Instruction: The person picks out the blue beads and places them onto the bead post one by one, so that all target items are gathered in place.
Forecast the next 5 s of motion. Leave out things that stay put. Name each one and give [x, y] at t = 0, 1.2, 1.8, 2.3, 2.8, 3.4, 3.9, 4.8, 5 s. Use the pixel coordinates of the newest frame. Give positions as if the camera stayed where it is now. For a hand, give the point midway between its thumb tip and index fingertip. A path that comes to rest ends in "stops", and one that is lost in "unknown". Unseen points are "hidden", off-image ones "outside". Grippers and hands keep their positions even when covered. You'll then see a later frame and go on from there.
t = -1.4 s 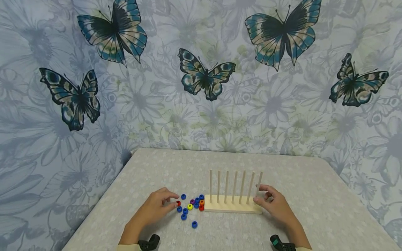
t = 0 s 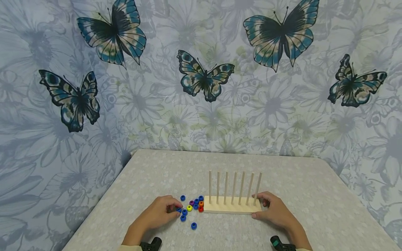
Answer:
blue bead: [180, 211] [182, 203] [188, 192] [193, 179] [197, 170] [205, 168] [209, 169] stops
left hand: [176, 211] [179, 204] [185, 194] [190, 180] [194, 172] [202, 170] [206, 170] stops

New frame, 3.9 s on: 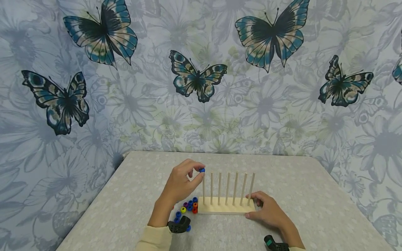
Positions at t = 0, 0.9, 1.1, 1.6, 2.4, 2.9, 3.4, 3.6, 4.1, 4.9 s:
blue bead: [202, 170] [204, 172] [204, 173] [204, 203] stops
left hand: [199, 172] [200, 174] [200, 174] [199, 173] [187, 174] [177, 188] [173, 199] [172, 201] [170, 208] [171, 220]

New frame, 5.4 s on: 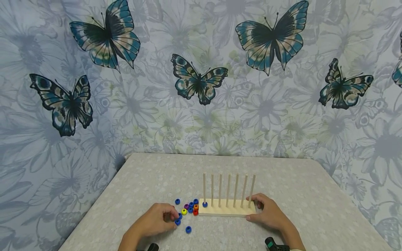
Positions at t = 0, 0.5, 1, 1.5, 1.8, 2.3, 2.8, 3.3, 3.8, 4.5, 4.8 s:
blue bead: [178, 222] [178, 222] [178, 222] [178, 222] [177, 221] [176, 219] [175, 217] [175, 213] [174, 205] [177, 194] [178, 190]
left hand: [173, 223] [173, 223] [172, 223] [172, 223] [172, 223] [171, 220] [170, 219] [169, 214] [169, 206] [172, 196] [173, 192]

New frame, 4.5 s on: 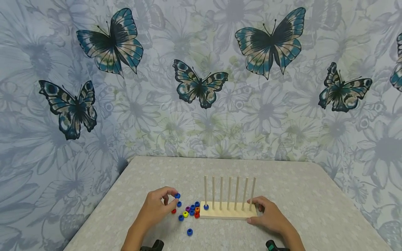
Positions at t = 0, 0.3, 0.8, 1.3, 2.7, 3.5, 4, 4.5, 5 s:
blue bead: [178, 196] [179, 192] [185, 182] [193, 174] [201, 172] [203, 173] [205, 174] stops
left hand: [174, 198] [175, 193] [180, 184] [189, 177] [197, 173] [200, 174] [200, 175] stops

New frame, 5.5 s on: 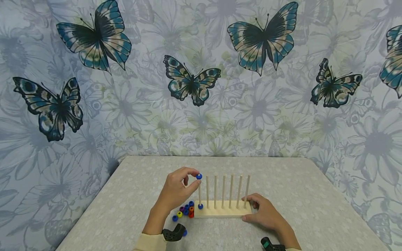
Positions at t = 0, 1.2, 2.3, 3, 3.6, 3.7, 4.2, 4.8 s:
blue bead: [199, 176] [200, 204] stops
left hand: [195, 178] [192, 175] [185, 186] [173, 192] [167, 195] [167, 196] [167, 200] [169, 203]

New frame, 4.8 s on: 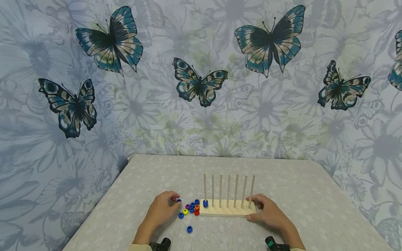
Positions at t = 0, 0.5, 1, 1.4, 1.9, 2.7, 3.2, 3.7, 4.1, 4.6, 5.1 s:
blue bead: [179, 202] [179, 201] [179, 201] [179, 201] [179, 201] [179, 200] [178, 198] [177, 196] [176, 194] [175, 191] [178, 188]
left hand: [176, 200] [176, 201] [176, 202] [177, 202] [177, 202] [177, 201] [176, 199] [174, 196] [173, 193] [172, 191] [175, 188]

